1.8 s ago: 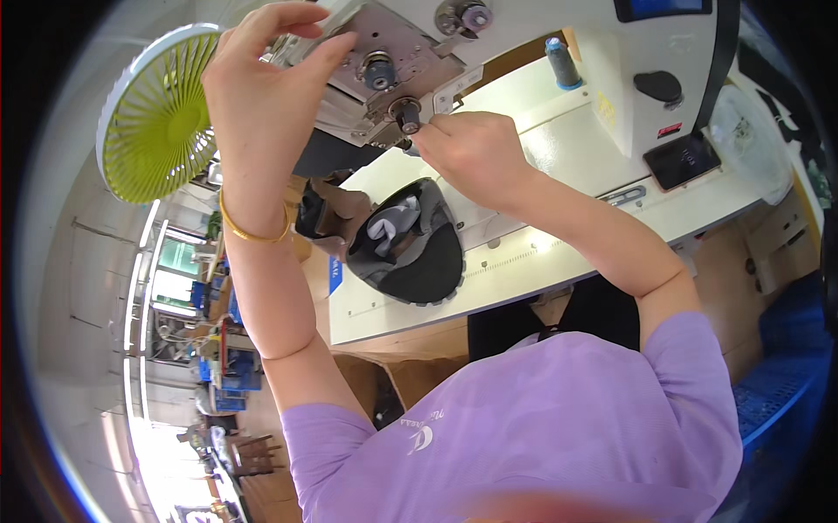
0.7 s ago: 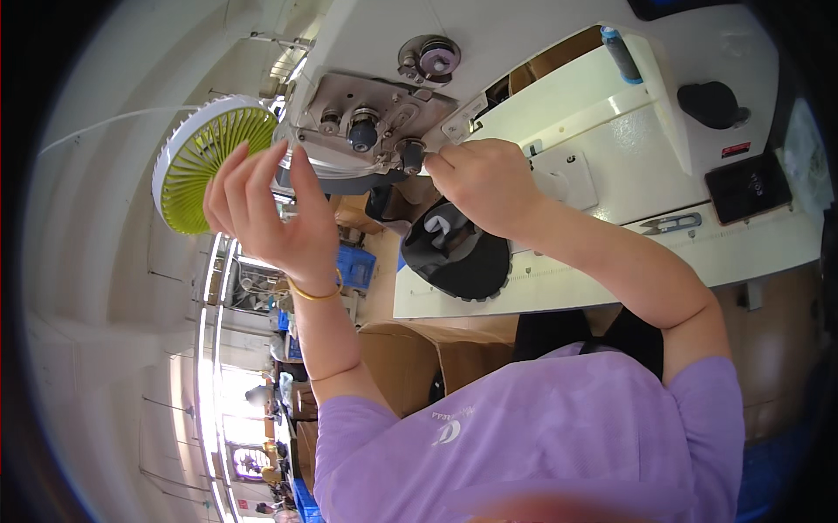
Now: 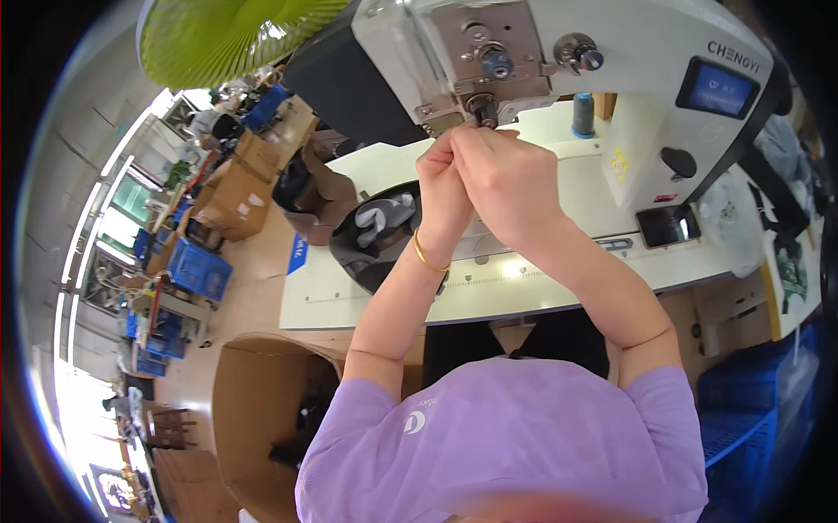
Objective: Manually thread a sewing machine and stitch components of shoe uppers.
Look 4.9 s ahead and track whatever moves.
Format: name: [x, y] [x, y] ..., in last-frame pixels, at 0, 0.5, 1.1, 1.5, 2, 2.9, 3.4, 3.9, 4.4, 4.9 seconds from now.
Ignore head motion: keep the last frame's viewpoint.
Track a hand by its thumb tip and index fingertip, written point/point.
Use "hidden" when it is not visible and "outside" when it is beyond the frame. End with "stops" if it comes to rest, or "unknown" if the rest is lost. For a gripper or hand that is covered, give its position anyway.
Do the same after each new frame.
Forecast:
thin sewing thread: [458, 128] [479, 104] [444, 121] [491, 135] [496, 73] [469, 70] [487, 78] [483, 95] [465, 95] [394, 186]
left hand: [481, 139]/[492, 127] [478, 111]/[506, 113] [445, 138]/[421, 129] [467, 101]/[454, 84] [459, 78]/[459, 72] [517, 49]/[500, 42] [489, 44]/[486, 51] outside/[482, 4] outside [197, 163]/[256, 98]
right hand: [467, 153]/[466, 152] [480, 111]/[481, 111] [469, 98]/[465, 103] [477, 99]/[475, 100] [535, 84]/[521, 71] [484, 93]/[497, 86] [494, 103]/[499, 102] [512, 78]/[520, 60] [519, 89]/[520, 77] [413, 205]/[409, 129]

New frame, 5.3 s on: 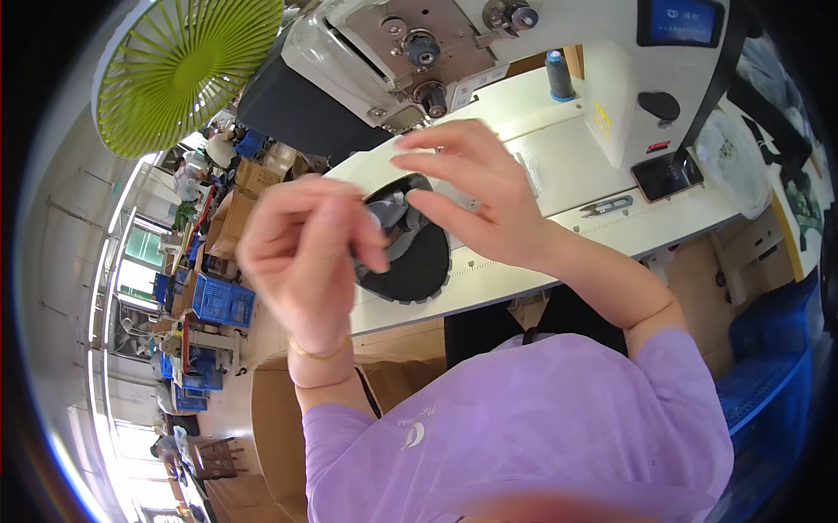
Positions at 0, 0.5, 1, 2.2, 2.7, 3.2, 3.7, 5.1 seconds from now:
thin sewing thread: [382, 196] [427, 157] [425, 151] [417, 123] [416, 108] [413, 119] [419, 150] [418, 113]
left hand: [325, 192]/[342, 185] [440, 167]/[449, 167] [438, 167]/[447, 168] [425, 139]/[426, 125] [413, 123]/[416, 112] [417, 139]/[413, 126] [424, 166]/[410, 153] [436, 135]/[424, 117]
right hand: [418, 195]/[401, 173] [441, 162]/[433, 156] [436, 156]/[430, 149] [423, 128]/[427, 123] [431, 116]/[431, 108] [420, 128]/[424, 114] [430, 165]/[428, 148] [424, 127]/[423, 109]

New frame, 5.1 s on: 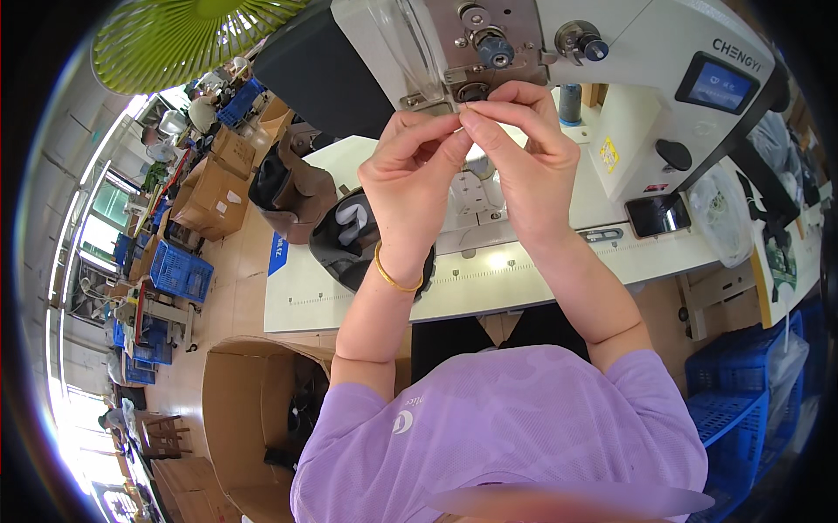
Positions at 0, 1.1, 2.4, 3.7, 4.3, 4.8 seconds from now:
thin sewing thread: [460, 112] [455, 105] [453, 102] [444, 91] [461, 91] [469, 132]
left hand: [470, 140]/[463, 117] [449, 119]/[442, 108] [451, 114]/[443, 105] [452, 108]/[446, 99] [451, 113]/[444, 108] [457, 172]/[451, 149]
right hand: [464, 128]/[468, 110] [482, 136]/[485, 113] [482, 135]/[483, 113] [453, 96]/[459, 82] [467, 97]/[476, 92] [510, 169]/[495, 153]

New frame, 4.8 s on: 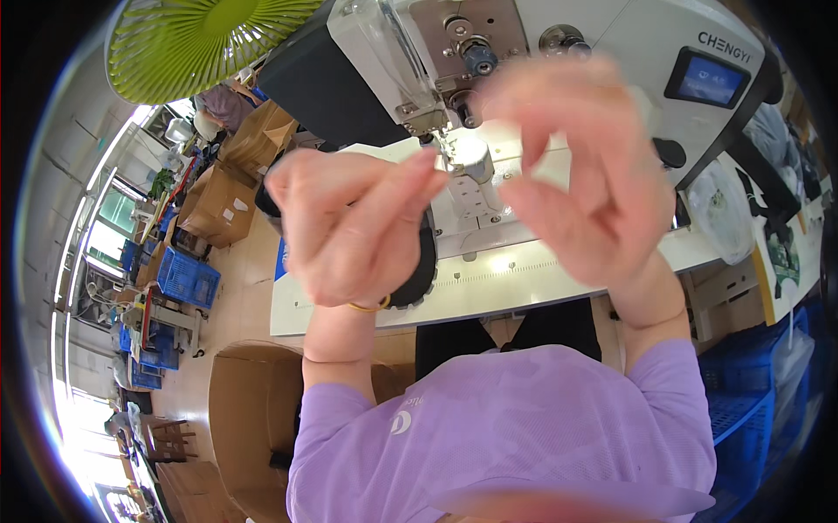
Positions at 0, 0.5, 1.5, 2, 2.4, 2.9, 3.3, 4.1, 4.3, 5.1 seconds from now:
thin sewing thread: [452, 137] [306, 31] [457, 68] [364, 242] [308, 291] [397, 91] [449, 4] [433, 1] [429, 3] [406, 14]
left hand: [444, 175]/[433, 153] [258, 44]/[244, 45] [388, 99]/[320, 53] [363, 266]/[342, 238] [328, 291]/[293, 288] [323, 149]/[324, 145] [369, 69]/[361, 44] [370, 57]/[362, 34] [370, 57]/[363, 34] [375, 49]/[363, 36]
right hand: [484, 169]/[467, 155] [397, 43]/[386, 45] [491, 84]/[492, 81] [453, 177]/[408, 108] [366, 318]/[324, 273] [426, 122]/[419, 104] [469, 17]/[476, 13] [452, 31]/[473, 28] [451, 33]/[463, 25] [431, 46]/[444, 43]

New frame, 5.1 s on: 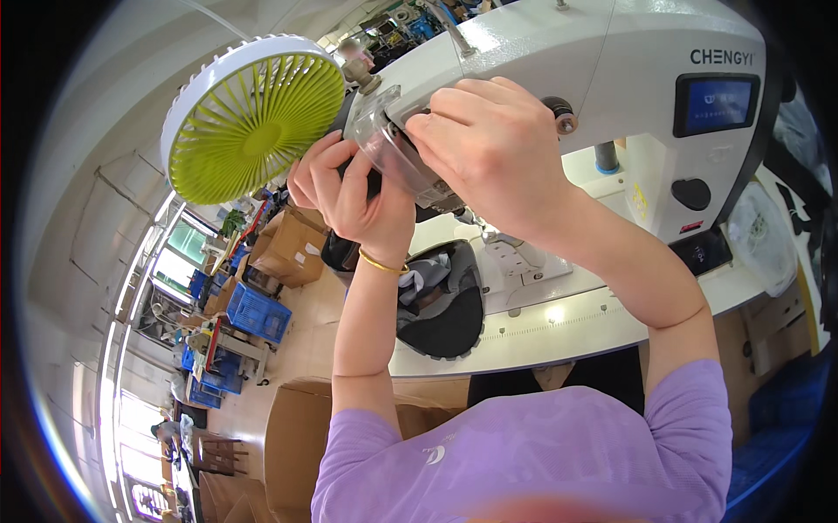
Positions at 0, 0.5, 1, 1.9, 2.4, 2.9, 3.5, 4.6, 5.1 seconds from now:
thin sewing thread: [402, 124] [388, 142] [346, 181] [451, 257] [450, 208] [488, 109] [474, 98] [468, 112] [454, 85]
left hand: [394, 146]/[379, 139] [371, 152]/[358, 157] [292, 235]/[291, 230] [423, 249]/[430, 236] [447, 228]/[442, 220] [483, 205]/[467, 171] [489, 201]/[464, 134] [479, 192]/[447, 136] [462, 192]/[429, 144]
right hand: [429, 149]/[438, 145] [430, 140]/[427, 134] [428, 118]/[419, 93] [467, 261]/[458, 261] [515, 135]/[508, 121] [512, 115]/[505, 104] [497, 114]/[473, 98] [483, 124]/[487, 116] [479, 129]/[489, 122]

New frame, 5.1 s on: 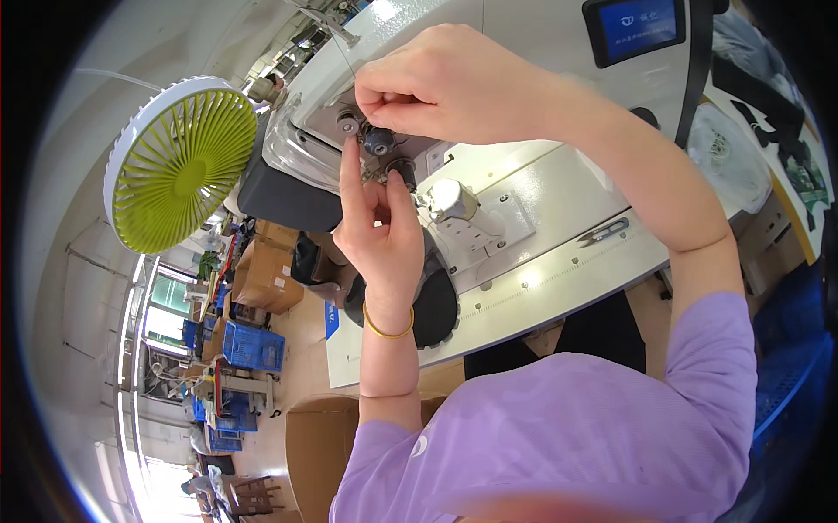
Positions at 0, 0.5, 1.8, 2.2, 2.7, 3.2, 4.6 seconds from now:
thin sewing thread: [354, 78] [336, 77] [391, 126] [395, 65] [373, 69] [362, 80] [361, 189]
left hand: [391, 179]/[347, 141] [391, 181]/[339, 146] [408, 177]/[365, 134] [411, 171]/[369, 129] [408, 176]/[361, 132] [399, 175]/[352, 136] [387, 220]/[377, 211]
right hand: [382, 113]/[391, 104] [386, 104]/[391, 94] [407, 148]/[409, 135] [424, 83]/[433, 70] [381, 76]/[387, 84] [388, 72]/[400, 59] [313, 100]/[313, 90]

